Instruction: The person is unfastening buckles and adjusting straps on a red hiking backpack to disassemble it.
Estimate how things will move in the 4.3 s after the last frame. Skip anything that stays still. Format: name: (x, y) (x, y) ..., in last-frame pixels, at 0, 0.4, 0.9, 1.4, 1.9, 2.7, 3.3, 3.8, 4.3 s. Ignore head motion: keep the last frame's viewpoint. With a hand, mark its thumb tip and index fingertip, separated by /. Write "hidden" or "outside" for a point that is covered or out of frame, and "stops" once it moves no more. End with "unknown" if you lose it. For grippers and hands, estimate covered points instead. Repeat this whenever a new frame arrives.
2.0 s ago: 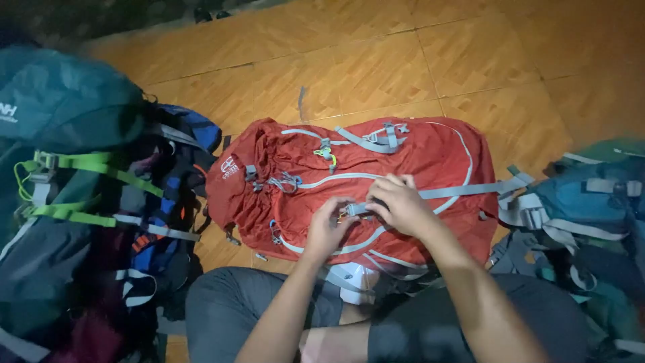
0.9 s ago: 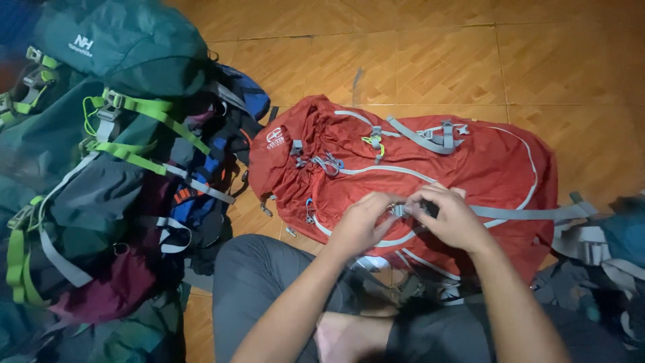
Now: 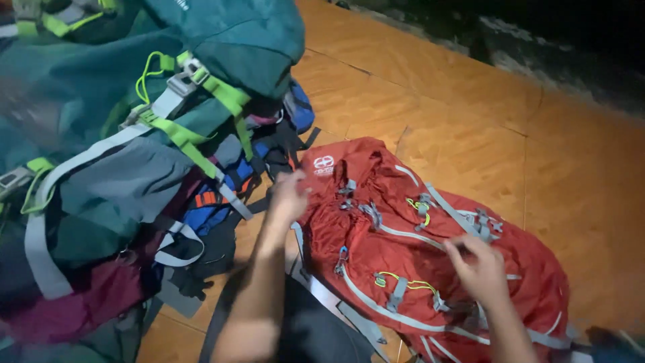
red hiking backpack: (423, 252) (422, 250) (426, 269) (416, 254) (407, 251) (413, 259) (425, 255) (427, 253) (436, 255)
left hand: (307, 190)/(306, 180) (401, 300)/(416, 282) (337, 214)/(340, 207) (341, 190)/(322, 164) (302, 176)/(306, 176) (364, 253)/(370, 258) (394, 257)/(386, 257) (401, 269)/(395, 277) (413, 275)/(402, 282)
right hand: (448, 246)/(449, 249) (371, 193)/(382, 198) (485, 222)/(494, 215) (443, 189)/(467, 189) (374, 227)/(386, 197) (390, 282)/(392, 259) (436, 300)/(446, 312) (457, 318)/(453, 314) (441, 303)/(433, 288)

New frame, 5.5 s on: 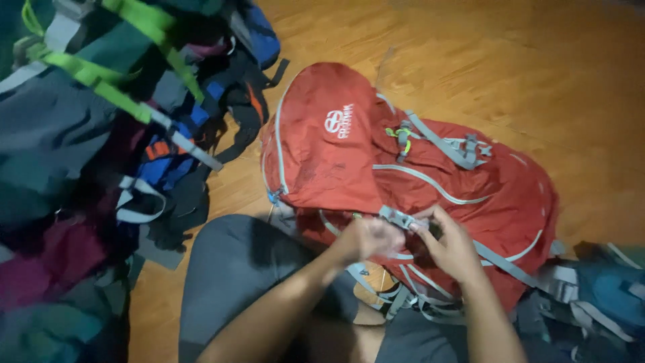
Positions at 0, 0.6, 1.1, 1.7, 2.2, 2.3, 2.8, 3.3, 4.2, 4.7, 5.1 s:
red hiking backpack: (408, 182) (427, 169) (440, 188) (423, 179) (421, 193) (428, 197) (430, 201) (469, 243) (435, 187) stops
left hand: (402, 247)/(403, 241) (382, 172)/(372, 149) (399, 133)/(423, 128) (463, 264)/(476, 225) (349, 231)/(352, 227) (349, 200)/(349, 207) (364, 230)/(372, 227) (371, 182)/(388, 192) (397, 243)/(399, 222) (421, 258)/(430, 238) (418, 267)/(447, 222)
right hand: (414, 230)/(415, 218) (489, 261)/(504, 257) (313, 212)/(331, 192) (505, 252)/(505, 244) (505, 285)/(520, 259) (530, 273)/(542, 251) (502, 258)/(502, 247) (530, 256)/(526, 244) (496, 269)/(493, 262) (448, 253)/(447, 244) (434, 252)/(435, 243)

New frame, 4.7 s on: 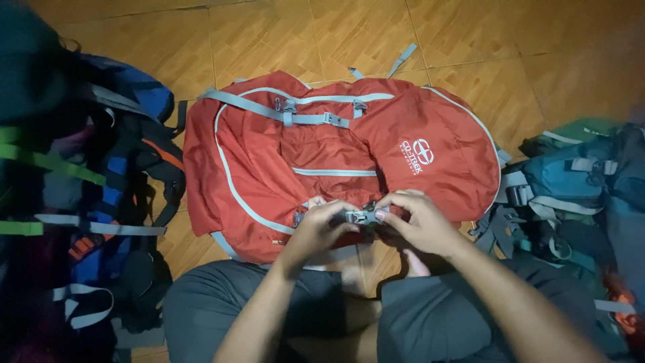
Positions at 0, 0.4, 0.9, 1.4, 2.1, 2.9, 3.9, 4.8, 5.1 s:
red hiking backpack: (341, 161) (341, 161) (337, 166) (337, 179) (353, 158) (358, 158) (352, 154) stops
left hand: (361, 233)/(360, 211) (364, 240)/(368, 190) (317, 225)/(326, 195) (249, 204)/(236, 187) (226, 182)/(224, 181) (349, 199)/(349, 190) (343, 192)/(343, 187) (346, 198)/(341, 195) (346, 195)/(347, 194)
right hand: (380, 218)/(375, 210) (372, 221)/(369, 212) (399, 206)/(400, 197) (442, 181)/(461, 163) (472, 153)/(484, 146) (365, 198)/(363, 187) stops

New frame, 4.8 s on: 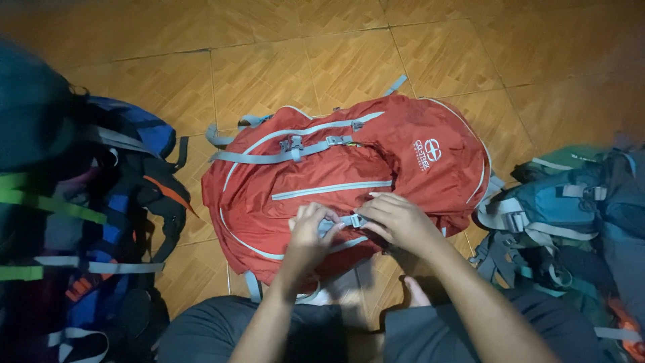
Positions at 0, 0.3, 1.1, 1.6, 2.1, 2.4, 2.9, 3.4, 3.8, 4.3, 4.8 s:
red hiking backpack: (346, 185) (346, 185) (345, 187) (339, 187) (345, 188) (352, 188) (351, 183) (360, 178) (380, 179) stops
left hand: (343, 226)/(338, 223) (343, 223)/(344, 222) (359, 235)/(355, 215) (357, 235)/(356, 219) (344, 241)/(340, 231) (332, 161)/(336, 150) (322, 142)/(319, 132) (328, 146)/(324, 132) (324, 146)/(324, 128) (329, 137)/(329, 131) (340, 140)/(330, 117)
right hand: (363, 225)/(360, 213) (362, 227)/(359, 215) (365, 229)/(362, 220) (362, 237)/(358, 207) (394, 242)/(387, 228) (345, 150)/(341, 127) (344, 137)/(342, 125) (345, 139)/(338, 122) (349, 133)/(346, 119) (349, 137)/(345, 120) (346, 141)/(349, 129)

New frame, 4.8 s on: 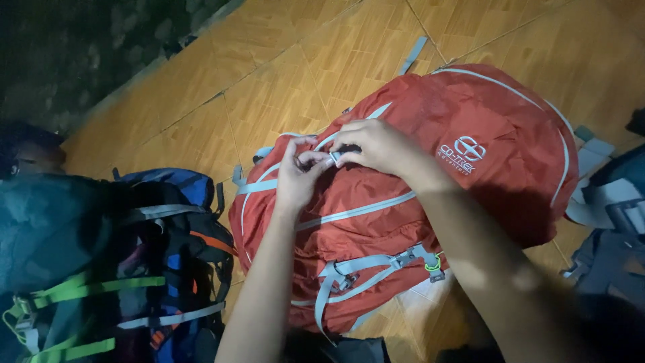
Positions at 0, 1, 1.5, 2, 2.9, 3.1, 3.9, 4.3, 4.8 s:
red hiking backpack: (395, 197) (400, 193) (385, 202) (366, 202) (355, 218) (353, 218) (348, 215) (371, 259) (394, 250)
left hand: (333, 164)/(316, 141) (327, 176)/(320, 151) (263, 197)/(254, 177) (269, 199)/(241, 180) (314, 267)/(317, 270) (313, 269)/(317, 272) (318, 300)/(329, 310) (266, 293)/(268, 306) (332, 255)/(325, 241)
right hand: (335, 167)/(336, 152) (366, 152)/(355, 136) (412, 131)/(417, 92) (397, 132)/(384, 94) (380, 307)/(388, 305) (315, 337)/(337, 320) (359, 292)/(364, 292) (487, 347)/(497, 339) (341, 172)/(342, 150)

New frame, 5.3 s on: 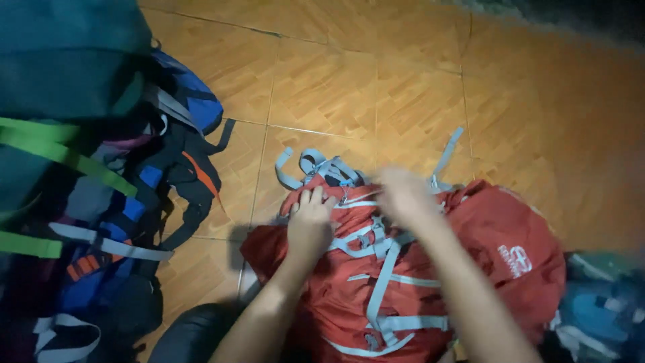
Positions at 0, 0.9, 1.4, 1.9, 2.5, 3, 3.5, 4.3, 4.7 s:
red hiking backpack: (408, 277) (414, 262) (400, 259) (393, 261) (404, 219) (413, 229) (416, 237) (444, 283) (438, 286)
left hand: (337, 229)/(334, 206) (338, 198)/(340, 196) (327, 192)/(327, 187) (312, 194)/(312, 178) (298, 247)/(268, 220) (319, 307)/(315, 300) (344, 307)/(322, 297) outside outside
right hand: (378, 198)/(379, 182) (355, 187)/(362, 193) (424, 188)/(416, 177) (367, 352)/(393, 337) (423, 300)/(442, 310) outside/(397, 356) outside/(393, 355) outside outside

